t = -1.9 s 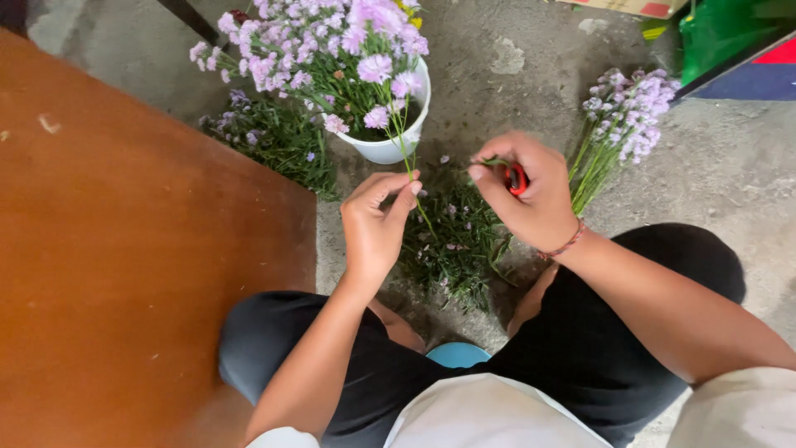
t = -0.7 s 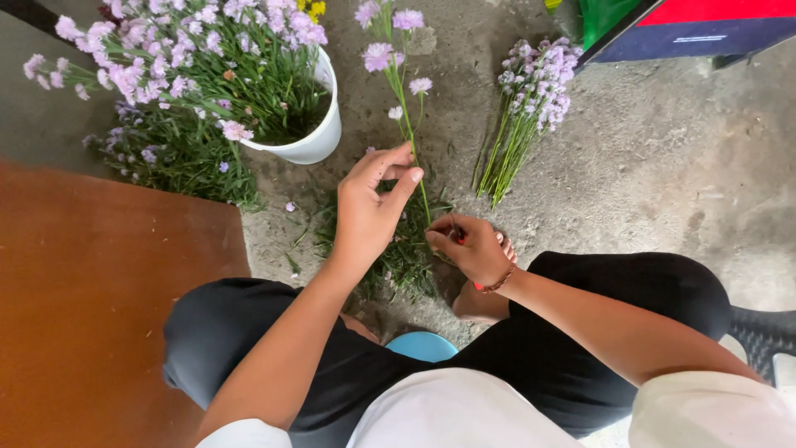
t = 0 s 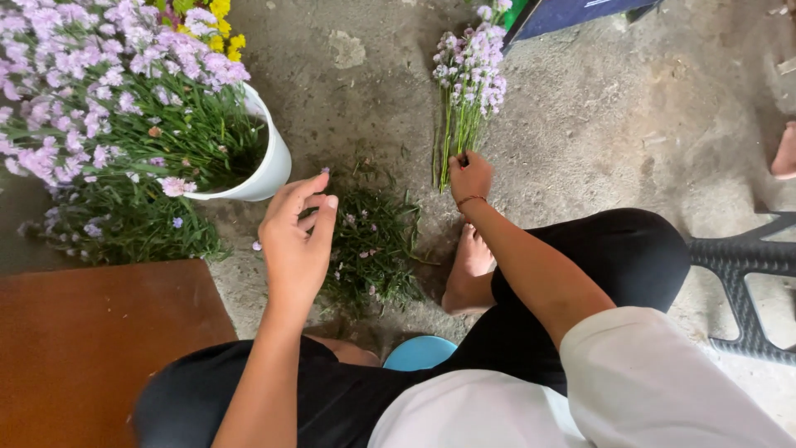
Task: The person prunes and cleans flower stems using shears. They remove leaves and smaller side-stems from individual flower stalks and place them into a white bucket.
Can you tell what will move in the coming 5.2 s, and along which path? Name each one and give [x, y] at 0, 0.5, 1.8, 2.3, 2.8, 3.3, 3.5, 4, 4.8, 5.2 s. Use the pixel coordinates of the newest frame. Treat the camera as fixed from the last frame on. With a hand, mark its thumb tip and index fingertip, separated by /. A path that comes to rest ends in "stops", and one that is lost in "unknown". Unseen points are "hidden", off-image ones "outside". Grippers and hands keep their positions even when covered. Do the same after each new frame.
red-handled shears: [464, 168] [367, 227] [381, 234] [388, 211] [464, 207] [451, 211] [453, 191] [251, 131] [181, 174] [162, 120]
purple flower stem: [474, 87] [242, 147] [125, 190] [344, 103] [485, 95] [469, 106] [462, 107] hidden hidden hidden
left hand: [328, 198]/[325, 177] [305, 198]/[297, 176] [247, 213]/[237, 192] [332, 228]/[275, 172] [309, 224]/[276, 184] [290, 226]/[264, 186] [277, 230]/[249, 190] [280, 277]/[252, 238] [245, 280]/[210, 245] [173, 267]/[125, 248]
right hand: [453, 160]/[456, 165] [330, 226]/[329, 224] [340, 209]/[346, 212] [360, 185]/[359, 179] [466, 173]/[465, 178] [462, 185]/[455, 189] [451, 183]/[449, 190] [231, 132]/[230, 124] [148, 197]/[134, 170] [135, 121]/[130, 113]

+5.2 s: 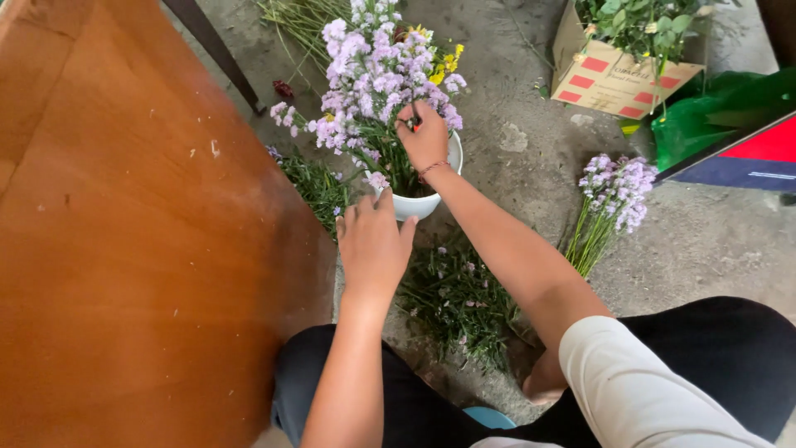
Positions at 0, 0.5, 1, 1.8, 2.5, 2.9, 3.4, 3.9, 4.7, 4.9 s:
red-handled shears: [415, 128] [463, 116] [543, 203] [544, 221] [514, 242] [509, 275] [551, 220] [522, 225] [535, 227] [541, 227]
leafy branched purple flower stem: hidden [417, 107] [401, 209] [462, 146] [450, 170] [411, 158] [501, 172] [462, 174] [476, 172] [507, 172]
left hand: [413, 219]/[386, 194] [419, 202]/[404, 178] [446, 212]/[445, 249] [495, 202]/[455, 184] [482, 208]/[490, 206] [440, 195]/[450, 198] [497, 231]/[509, 224] [475, 222]/[477, 212] [480, 219]/[480, 211] [497, 226]/[493, 221]
right hand: [399, 122]/[400, 116] [428, 79]/[436, 91] [495, 184]/[497, 157] [501, 208]/[502, 196] [476, 215]/[478, 212] [472, 267]/[474, 264] [506, 209]/[505, 203] [486, 220]/[486, 216] [492, 225]/[494, 212] [500, 212]/[497, 204]

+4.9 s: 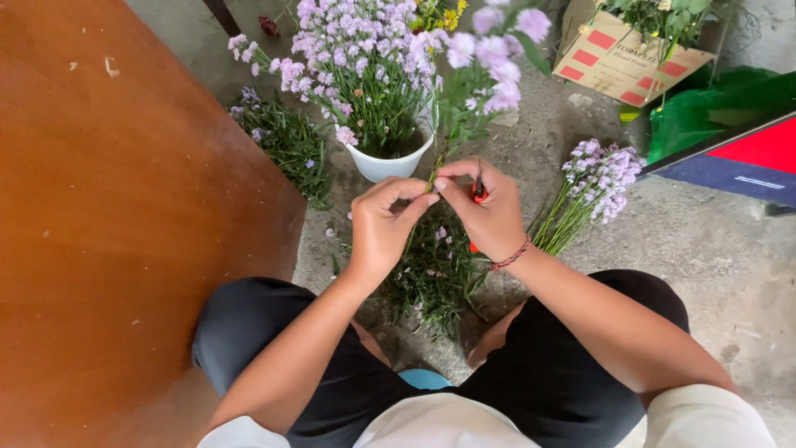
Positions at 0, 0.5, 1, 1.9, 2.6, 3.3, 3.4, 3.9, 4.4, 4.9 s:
red-handled shears: [479, 199] [455, 210] [467, 220] [499, 191] [475, 156] [473, 168] [469, 172] [500, 170] [463, 185] [496, 168]
leafy branched purple flower stem: [450, 137] [393, 135] [397, 127] [447, 141] [418, 125] [416, 131] [412, 132] [421, 137] [448, 139] [417, 135]
left hand: [433, 193]/[430, 187] [405, 175]/[404, 170] [412, 176]/[410, 171] [442, 207]/[442, 201] [421, 191]/[426, 174] [417, 189]/[420, 174] [417, 187]/[419, 173] [422, 193]/[425, 181] [424, 196]/[428, 187] [420, 189]/[424, 181]
right hand: [440, 179]/[438, 170] [420, 197]/[423, 199] [440, 221]/[427, 216] [460, 165]/[461, 157] [433, 135]/[430, 132] [432, 147]/[431, 144] [432, 151]/[430, 152] [453, 143]/[457, 132] [444, 183]/[448, 188] [458, 161]/[459, 161]

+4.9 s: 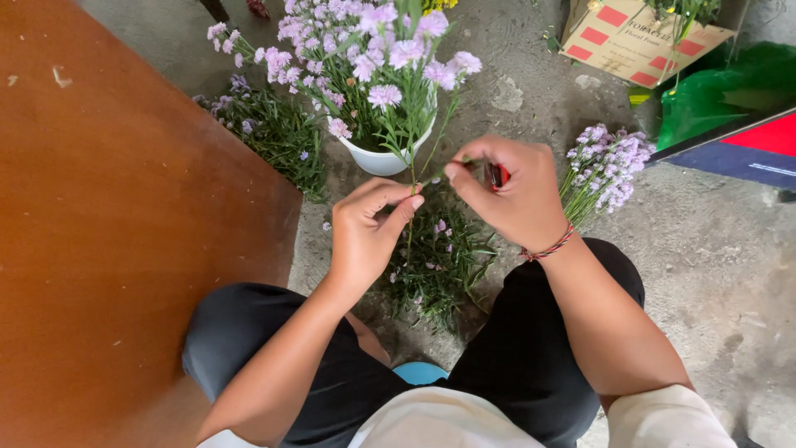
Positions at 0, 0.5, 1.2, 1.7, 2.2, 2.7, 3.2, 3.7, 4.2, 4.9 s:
red-handled shears: [496, 175] [506, 169] [511, 173] [506, 183] [508, 177] [501, 179] [507, 186] [497, 188] [491, 192] [516, 176]
leafy branched purple flower stem: [410, 137] [424, 137] [440, 142] [434, 142] [444, 145] [437, 145] [438, 148] [442, 150] stops
left hand: [414, 195]/[418, 187] [426, 205]/[431, 197] [433, 210]/[439, 200] stops
right hand: [455, 167]/[456, 168] [470, 153]/[462, 139] [473, 141]/[479, 128] [472, 150]/[470, 140] [477, 147]/[476, 124] [453, 158]/[459, 147] [465, 153]/[470, 136] [463, 155]/[465, 153] [467, 158]/[469, 159] [484, 150]/[482, 144]

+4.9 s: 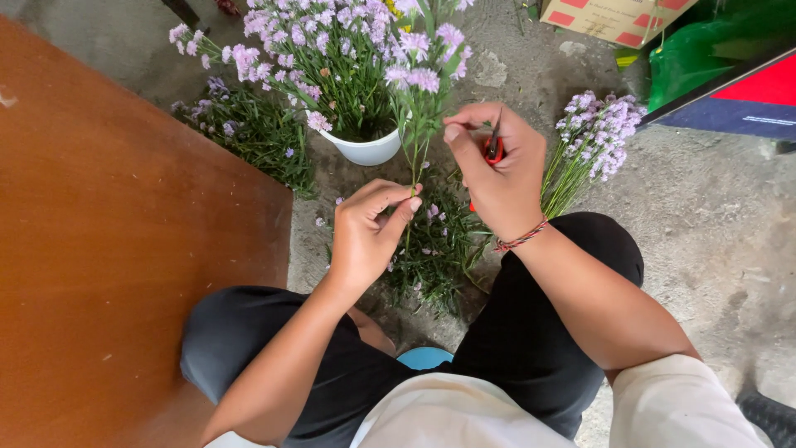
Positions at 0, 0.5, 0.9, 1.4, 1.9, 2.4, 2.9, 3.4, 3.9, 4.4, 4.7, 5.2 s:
red-handled shears: [490, 153] [464, 176] [480, 150] [477, 156] [479, 148] [464, 155] [433, 202] [484, 195] [464, 172] [467, 200] [474, 178] [459, 189]
leafy branched purple flower stem: [418, 134] [395, 127] [418, 134] [419, 136] [405, 133] [409, 128] [383, 125] [374, 121] [412, 139] [360, 123] [386, 121] [413, 135]
left hand: [412, 197]/[418, 188] [406, 193]/[410, 181] [416, 199]/[421, 190] [416, 200]/[423, 189] [404, 195]/[413, 185] [409, 194]/[415, 183] [389, 182]/[400, 171] [377, 177]/[392, 169] [404, 193]/[421, 190] [371, 174]/[386, 167] [387, 179]/[401, 173] [406, 195]/[423, 192]
right hand: [455, 129]/[452, 123] [423, 166]/[423, 156] [438, 129]/[436, 128] [431, 131]/[433, 125] [447, 129]/[450, 134] [422, 142]/[425, 138] [400, 200]/[418, 198] [450, 205]/[438, 195] [428, 154]/[430, 154] [439, 205]/[437, 201] [444, 177]/[444, 176] [420, 172]/[418, 171]

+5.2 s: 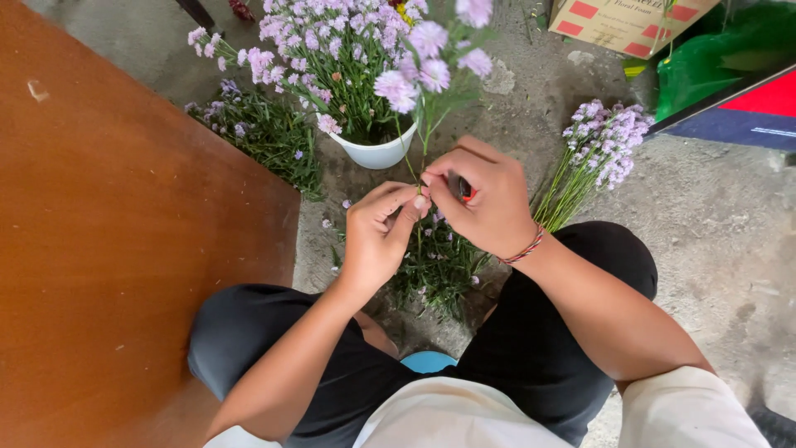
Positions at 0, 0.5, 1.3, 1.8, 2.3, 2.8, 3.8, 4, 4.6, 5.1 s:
red-handled shears: [468, 190] [502, 169] [460, 209] [467, 196] [448, 197] [450, 208] [443, 190] [453, 185] [446, 197] [470, 183]
leafy branched purple flower stem: [424, 137] [438, 141] [380, 166] [393, 157] [373, 148] [391, 150] [394, 148] [396, 147] [396, 149] [404, 161]
left hand: [415, 196]/[432, 193] [422, 203]/[435, 187] [399, 196]/[401, 197] [411, 198]/[416, 190] [391, 183]/[395, 182] [402, 191]/[404, 191] [397, 185]/[397, 185] [401, 188]/[400, 186] stops
right hand: [430, 174]/[428, 173] [453, 146]/[461, 139] [411, 187]/[411, 183] [425, 171]/[422, 166] [418, 180]/[416, 178] [411, 185]/[409, 183] [403, 188]/[403, 171] [420, 169]/[418, 170] [408, 175]/[404, 175] [435, 164]/[433, 154]

